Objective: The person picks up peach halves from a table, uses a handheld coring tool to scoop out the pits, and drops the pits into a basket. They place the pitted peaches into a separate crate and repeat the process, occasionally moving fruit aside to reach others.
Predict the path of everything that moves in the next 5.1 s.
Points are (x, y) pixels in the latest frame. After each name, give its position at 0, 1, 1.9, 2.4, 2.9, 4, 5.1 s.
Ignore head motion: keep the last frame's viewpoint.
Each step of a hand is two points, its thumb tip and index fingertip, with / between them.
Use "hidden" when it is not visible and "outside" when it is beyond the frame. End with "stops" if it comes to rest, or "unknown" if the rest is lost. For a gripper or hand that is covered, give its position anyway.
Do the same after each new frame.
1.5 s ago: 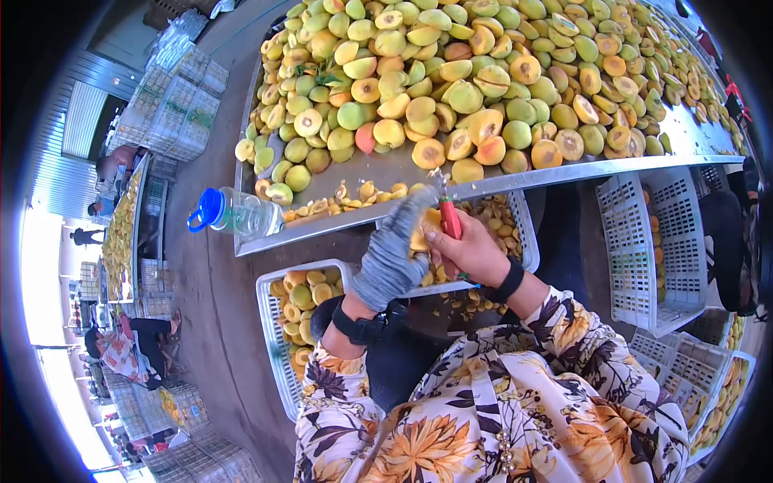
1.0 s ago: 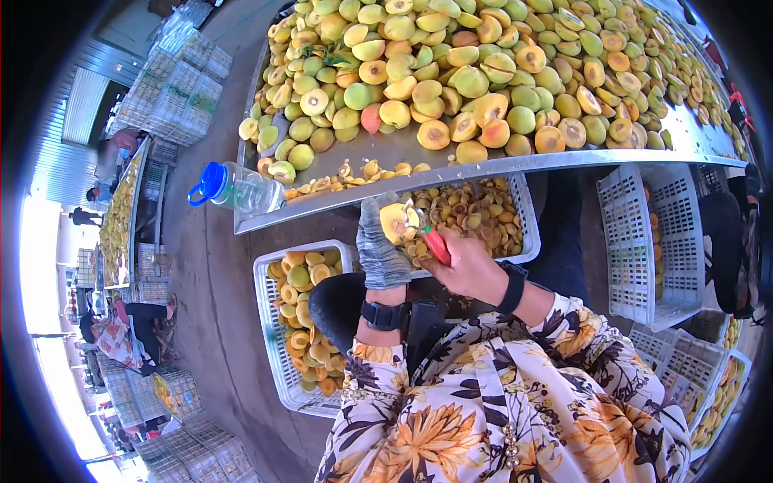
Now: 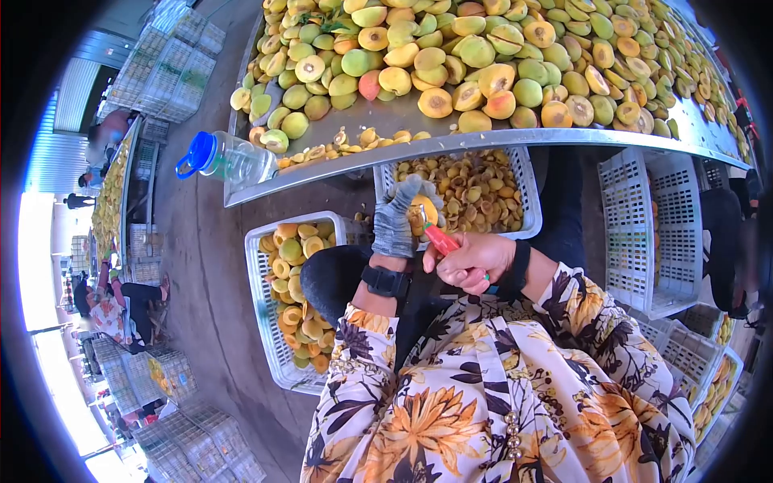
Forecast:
red-handled coring tool: (440, 239) (458, 204) (525, 176) (456, 176) (452, 224) (447, 239) (471, 217)
yellow peach half: (422, 214) (331, 255) hidden hidden hidden hidden hidden
orange-yellow peach half: (435, 103) (435, 103) (442, 113) (428, 188) (429, 206) (421, 221) hidden
left hand: (411, 179)/(427, 186) (330, 249)/(320, 230) (449, 111)/(434, 102) (405, 163)/(422, 160) (403, 181)/(417, 175) (411, 182)/(436, 192) (318, 192)/(293, 175)
right hand: (443, 272)/(431, 270) (464, 215)/(468, 204) (511, 189)/(525, 165) (443, 192)/(451, 181) (449, 241)/(458, 222) (452, 272)/(449, 269) (476, 231)/(481, 223)

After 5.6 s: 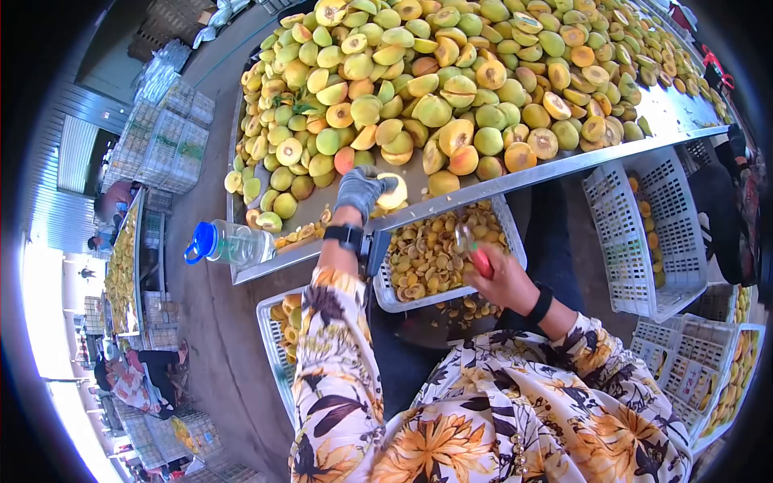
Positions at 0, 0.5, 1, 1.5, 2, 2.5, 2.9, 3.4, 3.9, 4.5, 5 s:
red-handled coring tool: (479, 260) (406, 262) (430, 286) (416, 297) (429, 293) (416, 300) (417, 310) (413, 317) (413, 313) (453, 273) (449, 282)
pale yellow peach half: (391, 191) (389, 282) (402, 266) (394, 285) (410, 269) (396, 285) (399, 288) (395, 292) (397, 288) hidden hidden
left hand: (395, 189)/(378, 181) (354, 257)/(382, 251) (394, 266)/(384, 244) (380, 264)/(390, 255) (388, 265)/(394, 245) (379, 263)/(391, 255) (382, 264)/(393, 261) (384, 267)/(394, 265) (386, 261)/(395, 257) (293, 330)/(281, 321) (273, 202)/(264, 206)
right hand: (465, 279)/(473, 252) (394, 285)/(400, 258) (424, 305)/(431, 286) (427, 310)/(424, 297) (430, 310)/(430, 295) (426, 316)/(423, 303) (425, 335)/(424, 323) (416, 346)/(411, 340) (418, 343)/(412, 340) (460, 287)/(460, 272) (448, 298)/(456, 281)

